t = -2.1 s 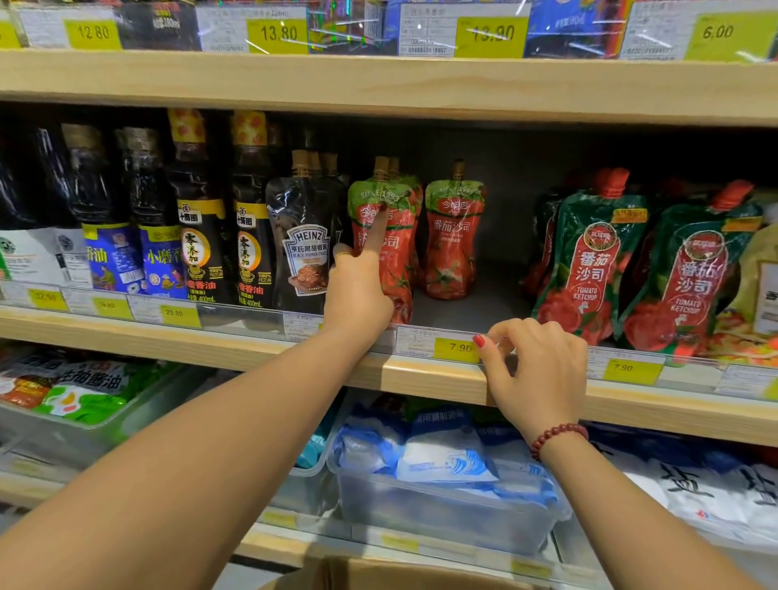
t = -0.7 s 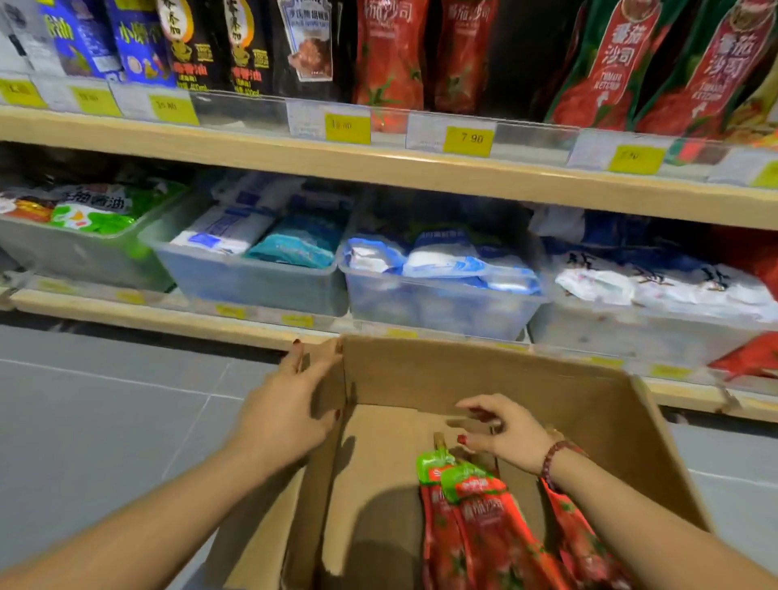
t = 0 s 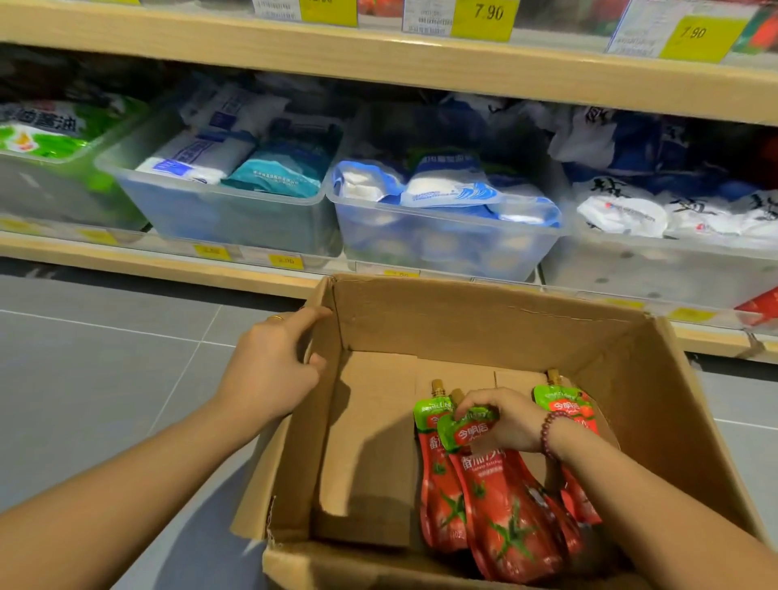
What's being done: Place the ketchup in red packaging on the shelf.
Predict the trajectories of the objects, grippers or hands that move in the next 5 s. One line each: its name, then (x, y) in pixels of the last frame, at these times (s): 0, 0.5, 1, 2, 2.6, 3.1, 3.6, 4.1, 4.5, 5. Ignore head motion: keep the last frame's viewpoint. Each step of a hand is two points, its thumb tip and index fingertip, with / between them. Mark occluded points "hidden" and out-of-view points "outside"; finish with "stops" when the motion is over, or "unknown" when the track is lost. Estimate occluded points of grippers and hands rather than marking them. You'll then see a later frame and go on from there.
red ketchup pouch with green top: (501, 499) (490, 435) (524, 3) outside outside outside outside outside outside outside
left hand: (323, 350)/(329, 304) (328, 340)/(338, 284) (510, 195)/outside outside outside outside outside outside outside (498, 9)/outside
right hand: (465, 451)/(449, 422) (481, 373)/(470, 356) outside (556, 5)/(563, 28) (554, 6)/(570, 31) (556, 7)/(572, 26) (554, 7)/(568, 30) (553, 10)/(566, 33) (553, 7)/(567, 32) (566, 46)/outside

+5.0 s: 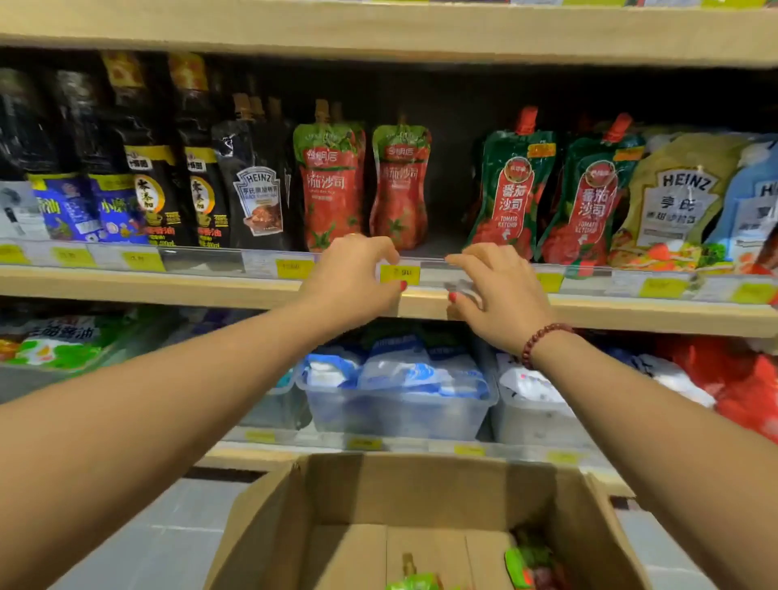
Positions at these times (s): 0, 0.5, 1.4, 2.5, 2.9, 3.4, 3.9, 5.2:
red ketchup pouch with green top: hidden outside outside (398, 287) (404, 250) (418, 223) (406, 161) (401, 193)
left hand: (401, 284)/(398, 263) (326, 531)/(332, 466) (294, 540)/(307, 514) (388, 352)/(390, 236) (415, 308)/(409, 198) (406, 253)/(406, 162) (407, 192)/(399, 131) (385, 240)/(390, 186)
right hand: (453, 292)/(450, 257) (425, 578)/(418, 536) outside (398, 211)/(386, 190) (407, 176)/(397, 157) (446, 220)/(463, 164) (425, 246)/(439, 271) (407, 244)/(428, 211)

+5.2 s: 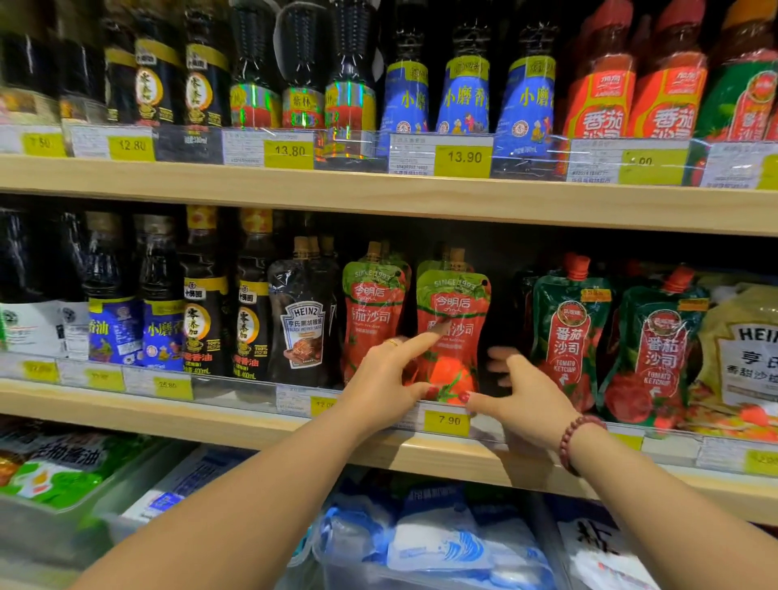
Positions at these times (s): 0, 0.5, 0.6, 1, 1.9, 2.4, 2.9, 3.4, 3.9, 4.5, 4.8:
red ketchup pouch with green top: (449, 335) (463, 333) (460, 332) (448, 325) (430, 318) stops
red ketchup pouch with green top: outside outside outside outside outside outside outside outside outside (620, 564) (527, 423)
left hand: (429, 383)/(437, 326) (446, 386)/(441, 336) (457, 409)/(443, 379) (459, 418)/(425, 412) (501, 451)/(494, 412) outside outside outside outside (579, 464)/(627, 430) (476, 315)/(489, 273)
right hand: (456, 392)/(475, 352) (461, 377)/(464, 351) (448, 366)/(458, 337) (439, 357)/(456, 332) (583, 484)/(581, 448) outside outside outside outside (598, 553)/(611, 431) (518, 414)/(522, 380)

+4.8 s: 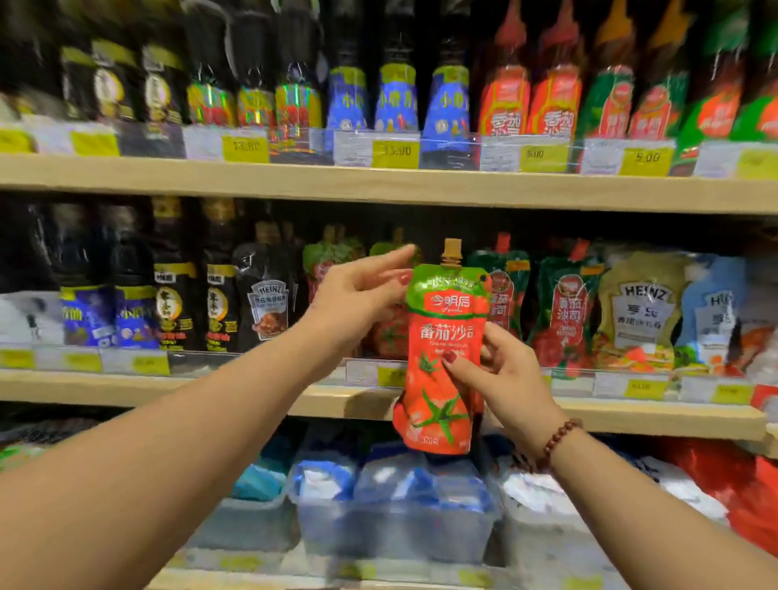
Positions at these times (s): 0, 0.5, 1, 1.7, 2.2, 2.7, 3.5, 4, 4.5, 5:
red ketchup pouch with green top: (442, 359) (415, 302) (401, 309) (396, 303) (402, 302) (407, 299) stops
left hand: (407, 281)/(416, 247) (372, 365)/(365, 360) (374, 366)/(359, 367) (376, 363)/(363, 363) (375, 362)/(362, 361) (375, 363)/(362, 362) (366, 376)/(363, 357) outside outside outside
right hand: (444, 358)/(446, 331) (414, 296)/(419, 281) (399, 309)/(409, 286) (393, 353)/(400, 270) (408, 347)/(402, 264) (414, 340)/(404, 263) (410, 383)/(403, 359) outside outside outside

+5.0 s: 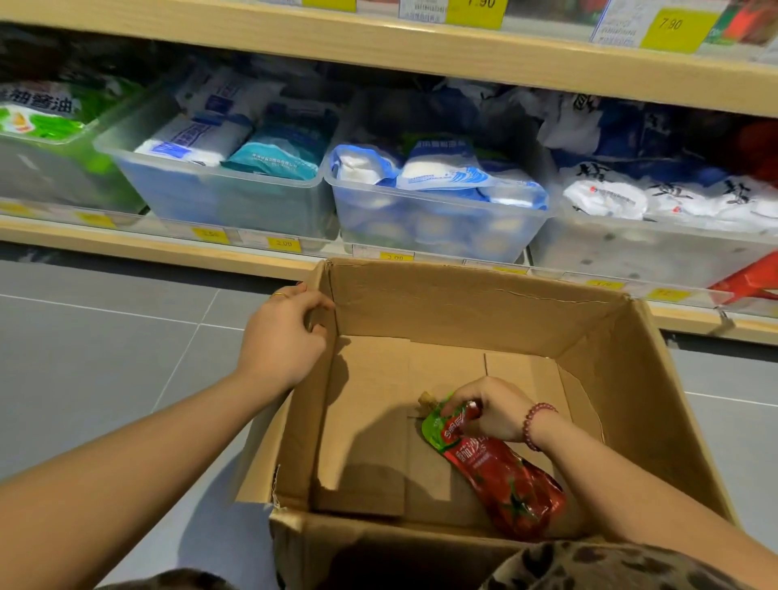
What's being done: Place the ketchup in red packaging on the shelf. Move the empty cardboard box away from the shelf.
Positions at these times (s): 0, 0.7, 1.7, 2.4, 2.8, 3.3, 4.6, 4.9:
red ketchup pouch with green top: (492, 472) (515, 65) outside outside outside outside outside outside
left hand: (320, 321)/(335, 301) (457, 154)/(428, 4) outside outside outside outside outside (361, 8)/outside
right hand: (455, 425)/(436, 411) (503, 65)/(506, 7) outside/(538, 10) outside/(542, 11) outside/(540, 12) outside/(538, 13) (534, 5)/(535, 11) (620, 69)/(609, 16)

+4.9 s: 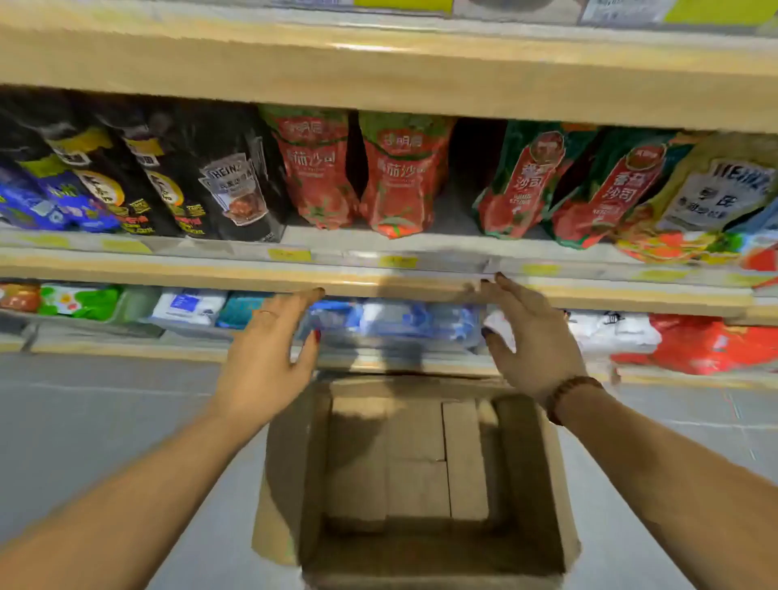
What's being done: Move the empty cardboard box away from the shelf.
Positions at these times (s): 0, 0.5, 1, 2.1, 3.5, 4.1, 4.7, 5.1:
open brown cardboard box: (419, 474) (419, 474) (485, 484) hidden hidden hidden hidden hidden
left hand: (314, 332)/(320, 293) (330, 486)/(311, 431) (317, 502)/(312, 440) unknown
right hand: (485, 331)/(484, 280) (522, 486)/(535, 423) (540, 503)/(552, 443) unknown

